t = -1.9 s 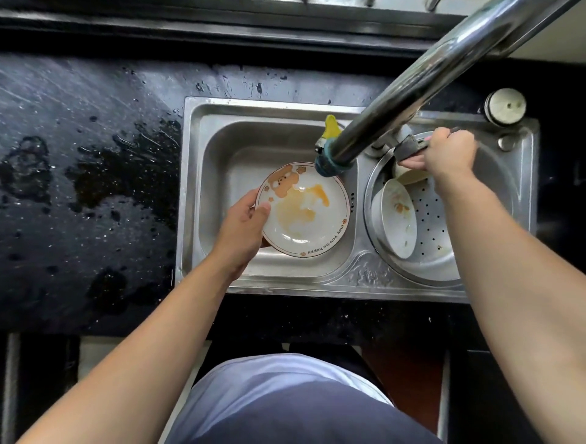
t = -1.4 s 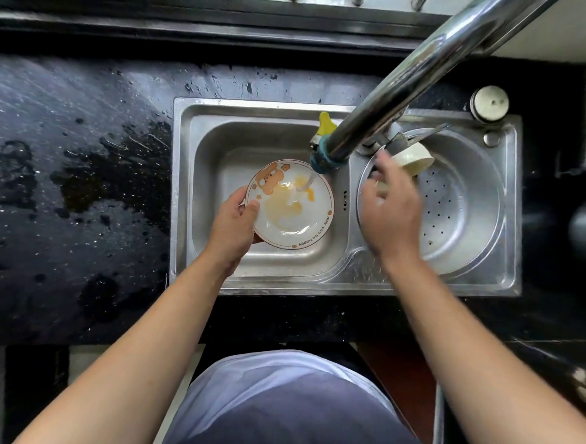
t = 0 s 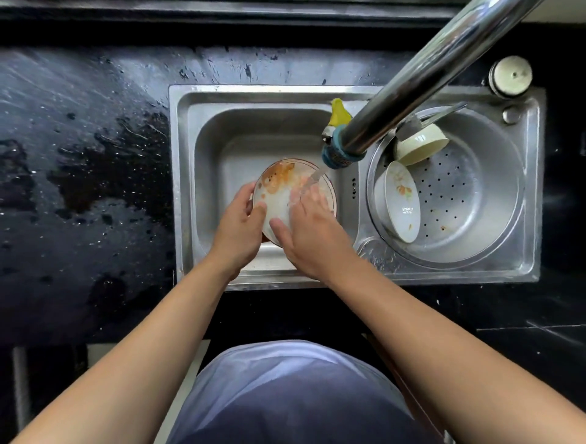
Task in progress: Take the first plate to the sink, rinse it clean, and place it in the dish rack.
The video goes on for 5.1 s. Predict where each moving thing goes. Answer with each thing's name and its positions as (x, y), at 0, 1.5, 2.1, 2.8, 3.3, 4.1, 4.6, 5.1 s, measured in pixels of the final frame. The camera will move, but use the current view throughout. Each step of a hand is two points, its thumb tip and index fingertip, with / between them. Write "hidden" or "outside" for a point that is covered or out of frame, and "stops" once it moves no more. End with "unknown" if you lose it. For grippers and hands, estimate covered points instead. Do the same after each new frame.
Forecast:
white plate with orange bear print: (293, 200) (293, 204) (291, 206) (282, 204) (289, 208) (287, 202) (311, 198) (351, 221)
left hand: (261, 203)/(270, 185) (253, 213)/(271, 198) (261, 218)/(276, 195) (250, 203)/(268, 199) (257, 188)/(273, 195) (257, 198)/(274, 194) (310, 211)/(311, 199) (339, 237)/(346, 230)
right hand: (277, 219)/(299, 186) (261, 230)/(261, 197) (272, 212)/(271, 192) (262, 237)/(249, 216) (290, 245)/(295, 221) (308, 187)/(302, 192) (454, 99)/(466, 115) (399, 199)/(385, 214)

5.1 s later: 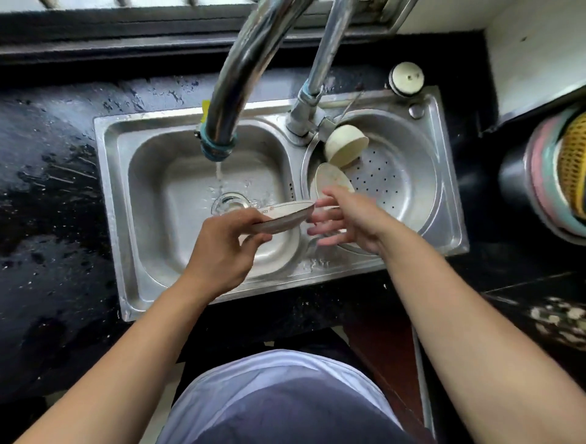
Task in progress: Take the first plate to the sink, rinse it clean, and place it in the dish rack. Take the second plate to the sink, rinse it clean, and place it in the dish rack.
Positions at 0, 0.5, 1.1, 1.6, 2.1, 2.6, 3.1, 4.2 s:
white plate with orange bear print: (277, 218) (393, 233) (400, 225) (385, 227) (384, 223) (382, 217) stops
left hand: (265, 234)/(270, 226) (375, 263)/(389, 255) (394, 248)/(397, 247) (386, 248)/(389, 249) (390, 245)/(387, 252) (393, 257)/(389, 254) (356, 432)/outside outside
right hand: (320, 192)/(314, 208) (438, 231)/(432, 242) (431, 218)/(425, 229) (421, 229)/(412, 232) (416, 228)/(411, 232) (432, 271)/(423, 275) outside outside

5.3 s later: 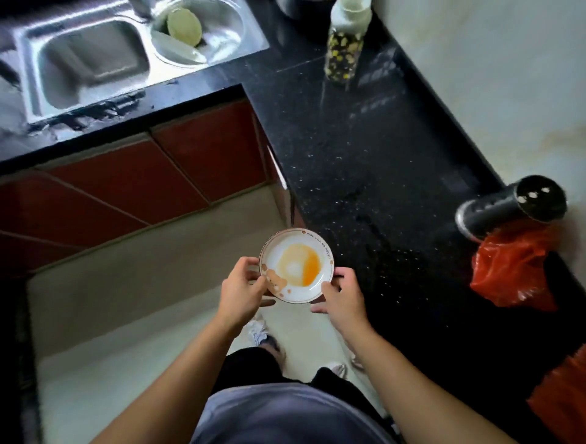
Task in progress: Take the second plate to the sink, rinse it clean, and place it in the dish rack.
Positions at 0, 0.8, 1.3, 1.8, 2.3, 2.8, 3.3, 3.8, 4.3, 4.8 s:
white plate with orange bear print: (297, 265) (153, 151) (90, 69) (79, 28) (82, 24) (80, 26) (78, 20) (76, 30) stops
left hand: (265, 279)/(265, 265) (134, 168)/(126, 168) (78, 91)/(78, 85) (69, 50)/(69, 45) (74, 45)/(74, 40) (72, 45)/(73, 44) (72, 43)/(72, 34) (69, 48)/(71, 45) stops
right hand: (326, 284)/(328, 274) (186, 157)/(184, 146) (121, 69)/(118, 60) outside outside outside (58, 29)/(63, 34) (87, 33)/(87, 43) (87, 41)/(86, 36) (88, 47)/(78, 50)

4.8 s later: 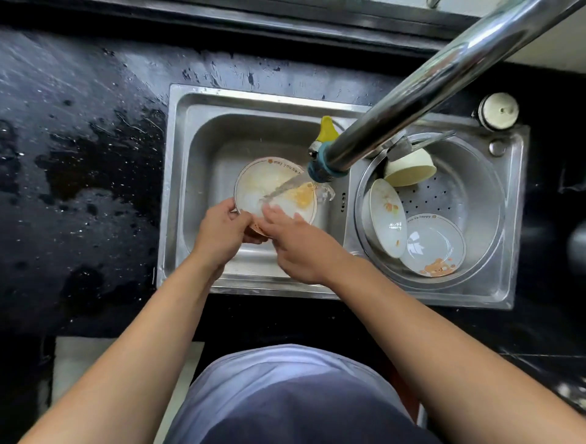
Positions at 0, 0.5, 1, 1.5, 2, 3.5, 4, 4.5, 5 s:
white plate with orange bear print: (276, 197) (279, 200) (264, 197) (266, 196) (255, 193) (294, 199) (321, 217) (302, 228) (298, 206)
left hand: (251, 219)/(259, 215) (254, 217)/(261, 216) (242, 218)/(251, 213) (248, 214)/(251, 219) (217, 189)/(246, 200) (280, 226)/(294, 208) (315, 266)/(333, 241) (267, 228)/(282, 199) (250, 211)/(275, 188)
right hand: (281, 244)/(260, 220) (274, 222)/(265, 204) (284, 218)/(284, 207) (258, 242)/(241, 209) (265, 217)/(258, 211) (420, 168)/(409, 172) (353, 222)/(349, 220) (346, 235)/(345, 221) (344, 222)/(344, 208)

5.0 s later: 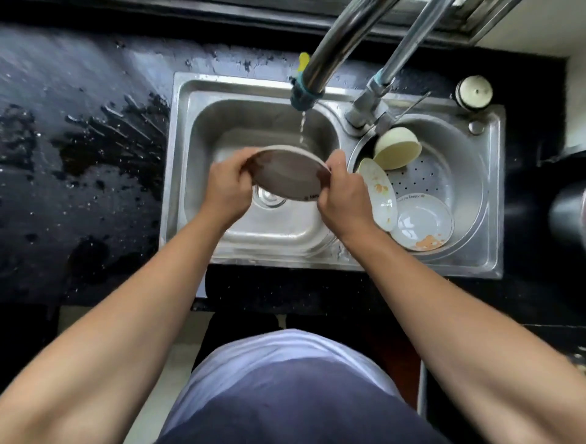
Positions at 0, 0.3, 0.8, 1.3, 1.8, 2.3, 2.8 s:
white plate with orange bear print: (288, 173) (361, 190) (485, 172) (469, 173) (461, 177) (459, 181) (460, 182)
left hand: (245, 178)/(267, 156) (316, 201)/(319, 196) (451, 173)/(463, 150) (447, 160)/(466, 138) (445, 164)/(460, 146) (439, 175)/(457, 151) (424, 191)/(441, 160)
right hand: (331, 185)/(331, 172) (398, 197)/(398, 194) (522, 174)/(513, 168) (494, 186)/(491, 184) (484, 190)/(483, 184) (484, 193)/(489, 182) (482, 201)/(487, 188)

